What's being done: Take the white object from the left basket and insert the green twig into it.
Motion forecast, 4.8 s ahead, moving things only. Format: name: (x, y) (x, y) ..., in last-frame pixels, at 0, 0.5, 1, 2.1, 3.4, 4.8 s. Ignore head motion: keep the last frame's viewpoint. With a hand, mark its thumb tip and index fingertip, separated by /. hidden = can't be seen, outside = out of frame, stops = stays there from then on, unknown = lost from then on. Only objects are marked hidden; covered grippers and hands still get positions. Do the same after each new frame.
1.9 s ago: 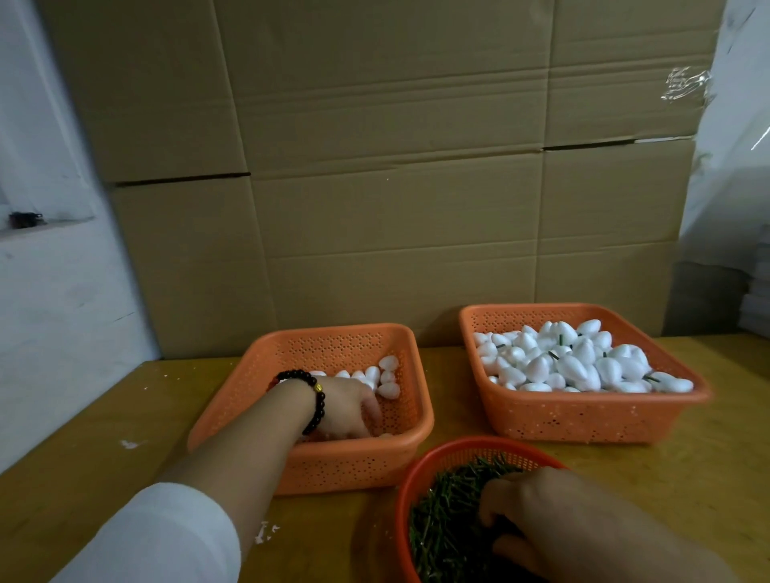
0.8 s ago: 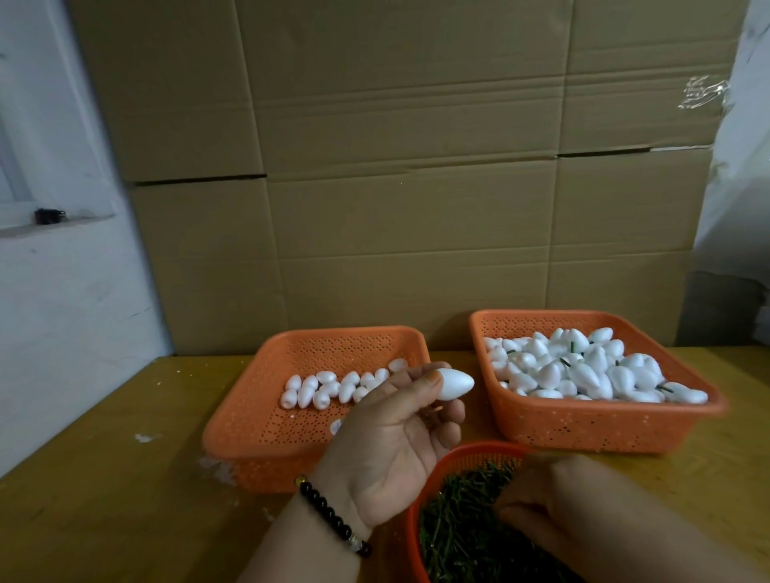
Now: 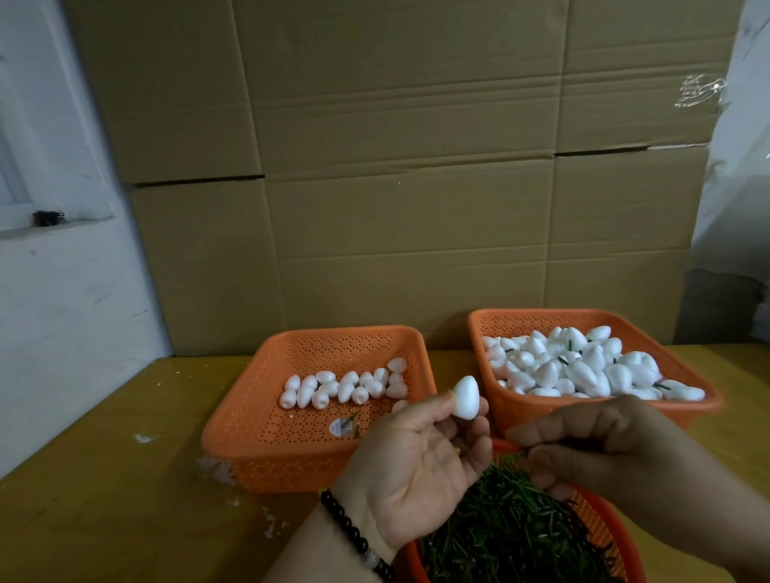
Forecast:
white foam bud: (466, 398) (503, 429) (485, 412) (484, 415) (491, 422) (490, 418)
short green twig: (520, 453) (511, 423) (514, 410) (510, 423) (514, 432) (504, 399)
left hand: (464, 399)/(485, 391) (514, 447)/(527, 417) (495, 415)/(513, 414) (506, 428)/(511, 417) (510, 435)/(506, 418) (501, 421)/(518, 421)
right hand: (542, 467)/(508, 435) (527, 438)/(495, 407) (532, 435)/(518, 416) (521, 437)/(516, 427) (517, 457)/(517, 440) (508, 450)/(506, 402)

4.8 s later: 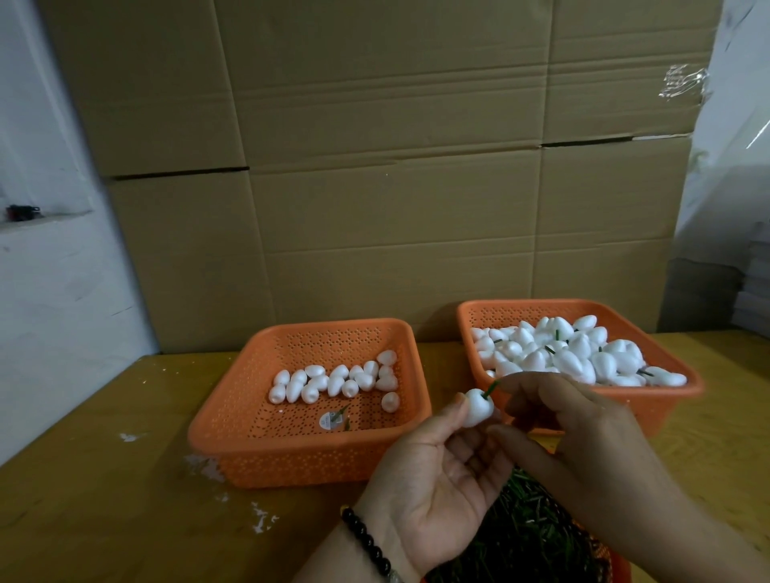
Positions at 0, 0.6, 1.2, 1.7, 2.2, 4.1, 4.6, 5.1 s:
white foam bud: (476, 408) (485, 415) (497, 408) (533, 367) hidden hidden hidden hidden
short green twig: (491, 388) (508, 408) hidden hidden hidden hidden hidden hidden
white foam bud: (390, 402) (390, 402) (390, 402) (390, 402) (390, 402) hidden (420, 354) (431, 361)
left hand: (488, 410)/(505, 409) (504, 426)/(487, 408) (508, 436)/(490, 400) (464, 418)/(464, 387) (471, 422)/(470, 394) (397, 382)/(395, 366) (424, 360)/(433, 339) (429, 369)/(463, 355)
right hand: (494, 438)/(492, 391) (491, 448)/(482, 366) (488, 427)/(493, 393) (535, 382)/(523, 349) (631, 375)/(627, 360) unknown

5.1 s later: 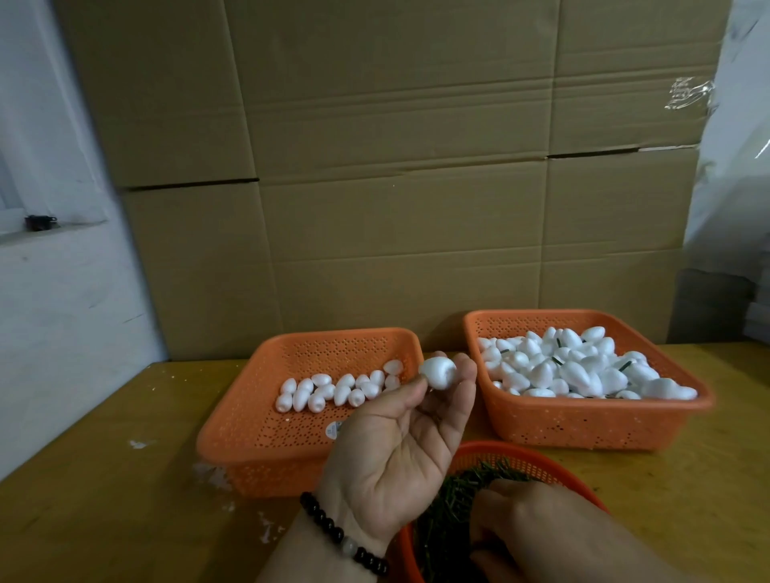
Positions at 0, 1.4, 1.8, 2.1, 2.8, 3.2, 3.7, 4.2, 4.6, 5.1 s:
white foam bud: (438, 373) (461, 398) (474, 408) (478, 414) (486, 418) (486, 418) (484, 417) (485, 411) (480, 412) (475, 412)
short green twig: hidden (505, 408) (504, 414) (503, 423) (508, 426) (509, 425) (507, 426) (505, 417) stops
left hand: (436, 380)/(469, 367) (472, 402)/(487, 395) (493, 409)/(505, 413) (500, 419)/(506, 415) (510, 428)/(507, 412) (511, 430)/(508, 410) (506, 426)/(505, 411) (493, 411)/(510, 411) (493, 421)/(500, 400) (487, 433)/(487, 385)
right hand: (482, 556)/(477, 526) (521, 427)/(518, 409) (523, 427)/(517, 415) (510, 426)/(511, 420) (512, 434)/(512, 424) (513, 433)/(512, 425) (511, 433)/(511, 425) (506, 445)/(504, 398) stops

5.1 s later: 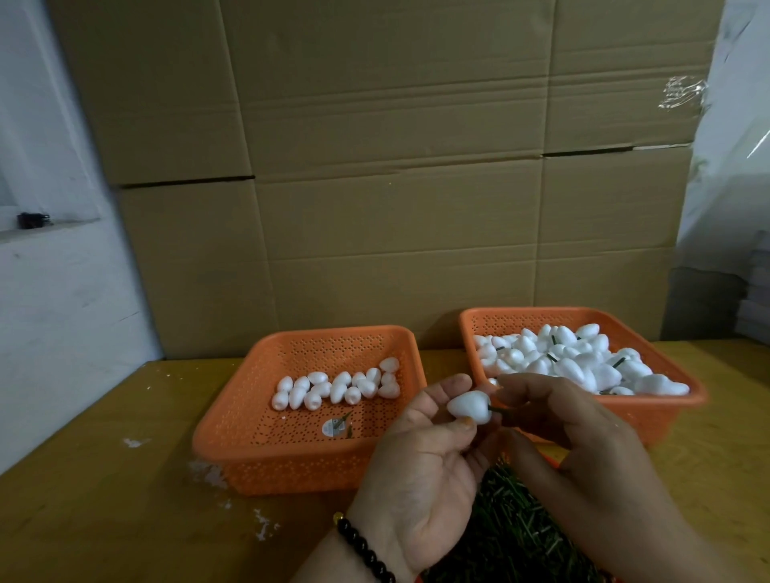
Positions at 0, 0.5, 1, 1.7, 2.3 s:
white foam bud: (470, 408) (476, 398) (489, 427) hidden hidden
short green twig: (497, 410) (495, 383) hidden hidden hidden
left hand: (482, 429)/(482, 382) (484, 405)/(490, 382) (514, 451)/(484, 392) (474, 409)/(458, 382) (389, 360)/(388, 347)
right hand: (498, 444)/(494, 390) (499, 442)/(506, 371) (482, 474)/(474, 415) (593, 369)/(608, 360) (565, 392)/(555, 365)

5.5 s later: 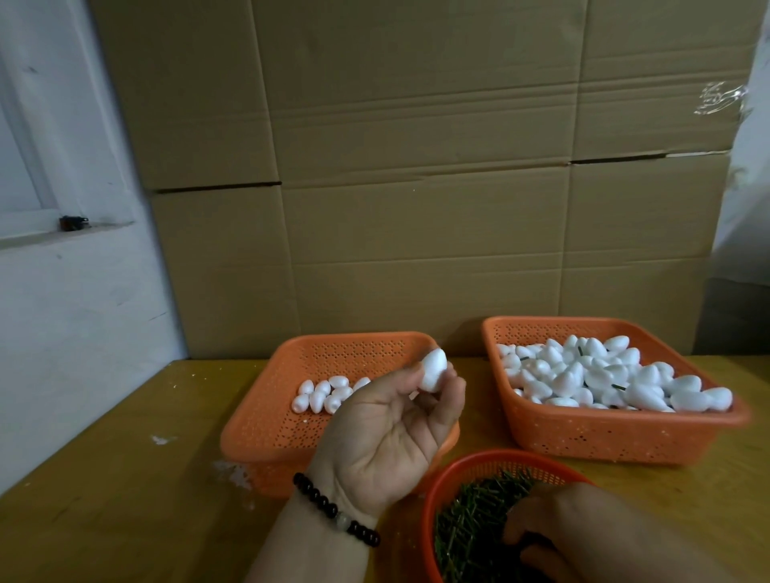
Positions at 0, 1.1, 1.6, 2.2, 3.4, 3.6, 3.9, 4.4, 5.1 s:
white foam bud: (432, 369) (447, 377) (459, 388) (475, 389) (494, 403) (500, 406) (509, 411) (515, 415) (513, 419)
left hand: (444, 368)/(455, 357) (448, 370)/(464, 365) (469, 384)/(461, 374) (485, 405)/(474, 358) (505, 420)/(508, 388) (513, 425)/(512, 391) (524, 432)/(524, 396) (531, 438)/(534, 402) (529, 436)/(528, 401)
right hand: outside/(462, 569) (509, 531)/(478, 499) (504, 534)/(495, 501) (535, 521)/(537, 512) (540, 452)/(529, 423) (544, 453)/(537, 433) (546, 450)/(545, 437) (543, 449)/(548, 442) (537, 458)/(540, 449)

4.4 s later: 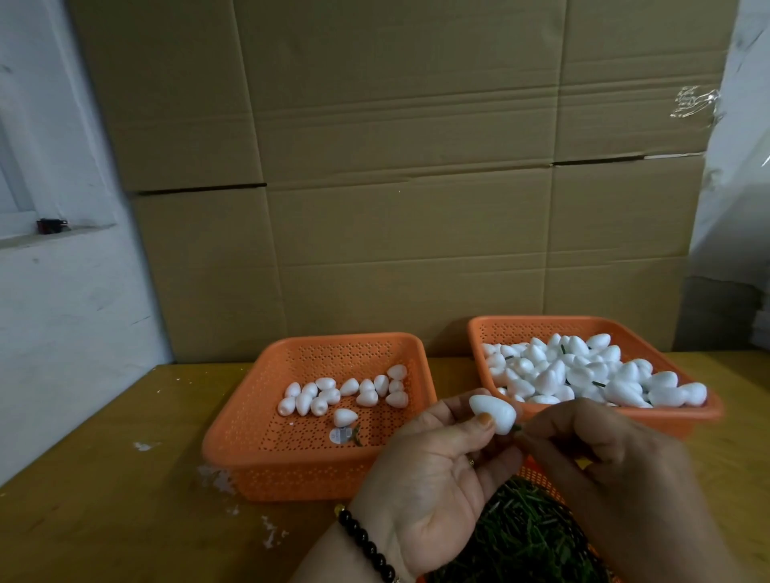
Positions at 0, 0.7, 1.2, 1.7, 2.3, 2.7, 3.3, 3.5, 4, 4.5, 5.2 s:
white foam bud: (493, 414) (492, 418) (486, 411) (491, 414) (488, 411) (480, 403) (489, 414) (489, 419) (501, 425) (499, 414) (484, 406)
short green twig: (520, 428) (516, 426) (513, 426) (519, 427) (515, 425) (508, 420) hidden hidden hidden hidden (493, 433)
left hand: (508, 436)/(512, 399) (507, 434)/(507, 399) (500, 424)/(502, 395) (506, 431)/(510, 399) (502, 427)/(508, 399) (493, 415)/(498, 395) (508, 436)/(490, 387) (514, 436)/(488, 376) (532, 436)/(506, 385) (519, 412)/(504, 388) (476, 392)/(524, 395)
right hand: (520, 446)/(526, 439) (517, 455)/(518, 446) (505, 462)/(514, 431) (518, 440)/(518, 435) (512, 448)/(515, 432) (499, 466)/(511, 425) (501, 461)/(507, 403) (508, 456)/(493, 396) (513, 442)/(499, 417) (513, 443)/(492, 389) (499, 469)/(485, 391)

